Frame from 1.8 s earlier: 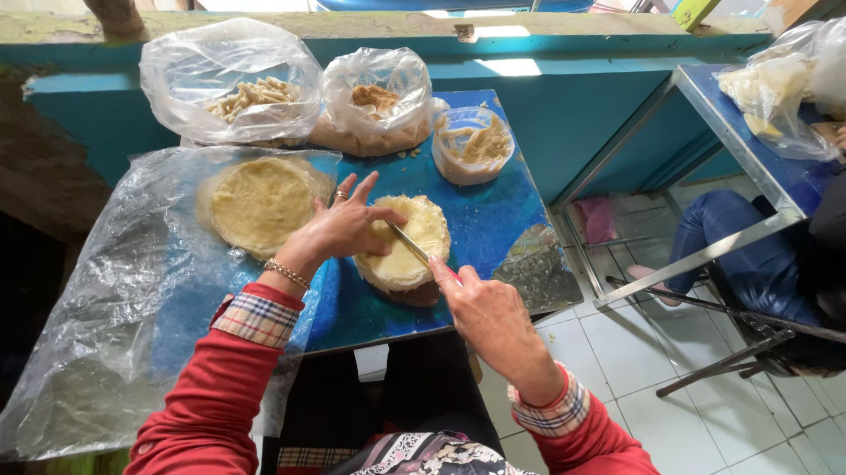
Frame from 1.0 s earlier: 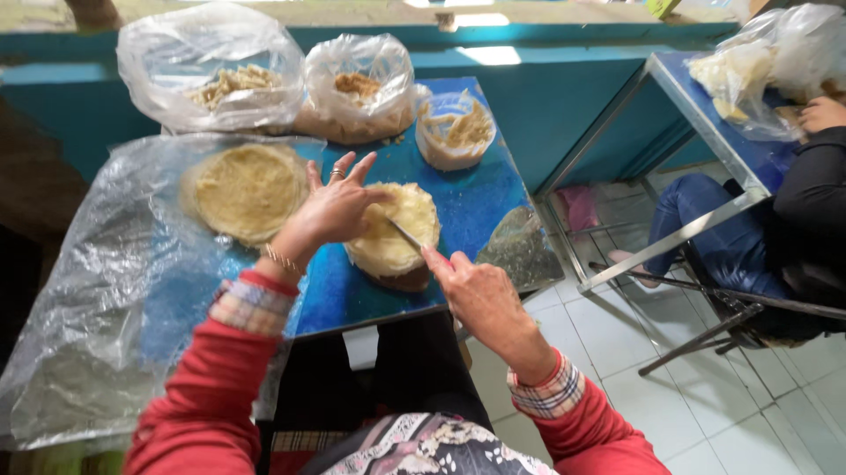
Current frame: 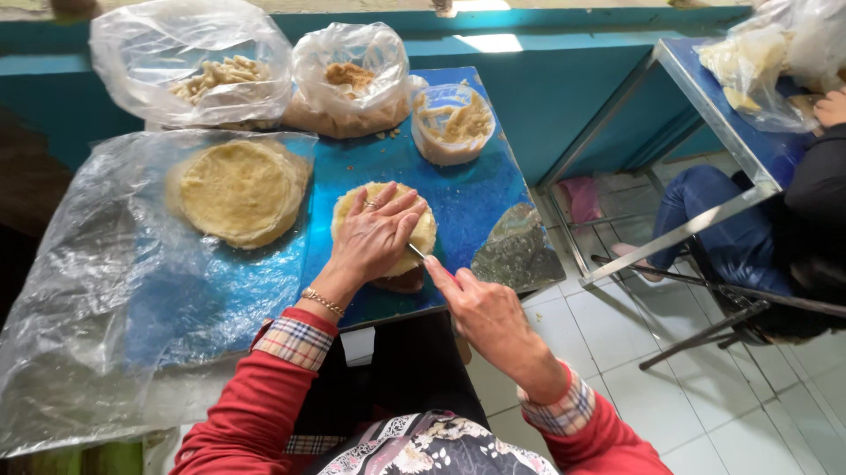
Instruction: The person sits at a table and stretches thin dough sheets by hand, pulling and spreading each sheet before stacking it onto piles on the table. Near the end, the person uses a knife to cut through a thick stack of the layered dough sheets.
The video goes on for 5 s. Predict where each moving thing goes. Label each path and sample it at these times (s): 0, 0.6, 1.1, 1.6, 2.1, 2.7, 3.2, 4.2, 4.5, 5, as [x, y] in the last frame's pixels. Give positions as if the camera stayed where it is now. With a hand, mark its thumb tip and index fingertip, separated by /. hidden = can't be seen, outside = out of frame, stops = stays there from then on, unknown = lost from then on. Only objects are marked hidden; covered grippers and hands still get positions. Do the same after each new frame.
knife with red handle: [420, 255] [460, 302] [457, 257] [408, 240] [413, 246] [420, 259] [451, 312] [488, 223] stops
left hand: [414, 220]/[423, 205] [410, 217]/[420, 201] [361, 210]/[342, 181] [364, 230]/[338, 201] [366, 228]/[344, 198] [407, 200]/[411, 177] [405, 204]/[410, 179] [382, 205]/[361, 196] [366, 212]/[359, 186] [363, 220]/[369, 183]
right hand: [456, 298]/[430, 258] [500, 351]/[480, 309] [486, 293]/[477, 257] [442, 280]/[426, 247] [457, 287]/[434, 245] [447, 284]/[432, 246] [496, 357]/[475, 312] [396, 203]/[419, 191] [405, 203]/[406, 177] [416, 202]/[406, 177]

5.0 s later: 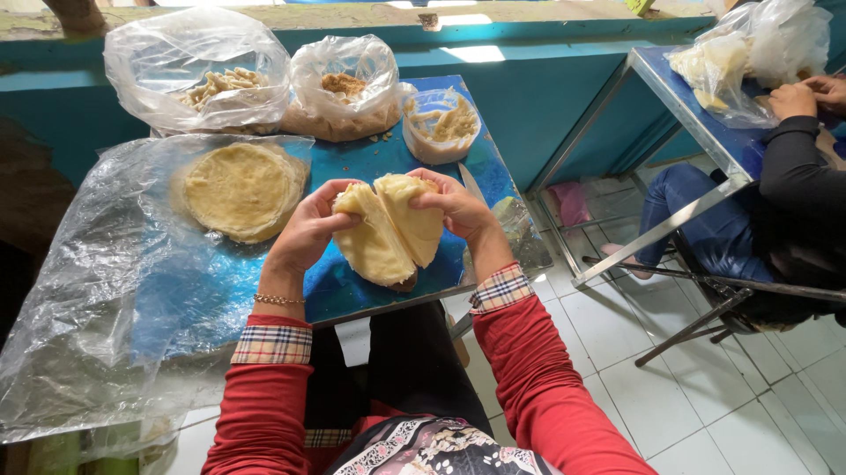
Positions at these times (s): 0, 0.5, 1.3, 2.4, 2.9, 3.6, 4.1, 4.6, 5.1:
knife with red handle: [476, 194] [479, 202] [425, 221] [401, 232] [460, 296] [510, 251] stops
stack of pale dough sheets: [386, 230] [384, 230] [383, 230] [391, 225] [391, 225] [390, 223] [364, 244] [354, 253] [360, 251]
half-round stack of dough sheets: hidden hidden hidden hidden hidden hidden [409, 214] [405, 215] [446, 199]
left hand: [360, 217]/[365, 183] [356, 218]/[355, 191] [353, 219]/[354, 195] [394, 207]/[401, 193] [397, 207]/[402, 194] [382, 212]/[364, 204] [356, 230]/[348, 206] [343, 247]/[326, 223] [349, 244]/[332, 220]
right hand: [410, 199]/[400, 177] [462, 245]/[473, 226] [452, 276]/[444, 240] [427, 267]/[408, 228] [518, 349]/[493, 302] [408, 179]/[416, 169] [390, 201]/[403, 177] [403, 204]/[425, 202] [449, 185]/[455, 172]

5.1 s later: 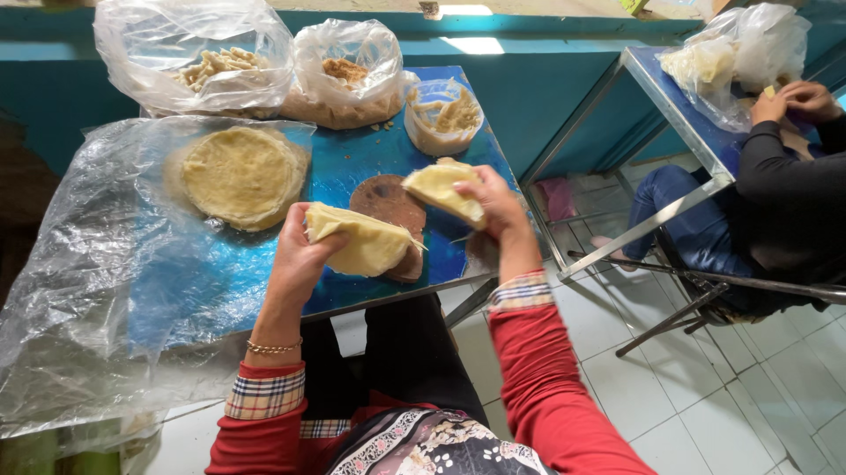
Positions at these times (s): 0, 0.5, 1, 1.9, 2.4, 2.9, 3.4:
knife with red handle: [518, 243] [518, 243] [518, 243] [490, 258] [397, 230] stops
stack of pale dough sheets: [360, 241] [406, 187] [380, 191] [392, 208] [382, 215] stops
half-round stack of dough sheets: [447, 191] [485, 178] stops
left hand: [348, 234]/[330, 209] [395, 176]/[373, 161] [376, 175]/[347, 168] [373, 205]/[353, 195] [358, 217]/[344, 216] [340, 202]/[333, 189] [389, 228]/[403, 204]
right hand: [449, 177]/[453, 164] [494, 153]/[501, 148] [438, 226]/[431, 219] [518, 278]/[512, 265] [431, 279]/[422, 233] [431, 280]/[416, 238] [434, 275]/[412, 231]

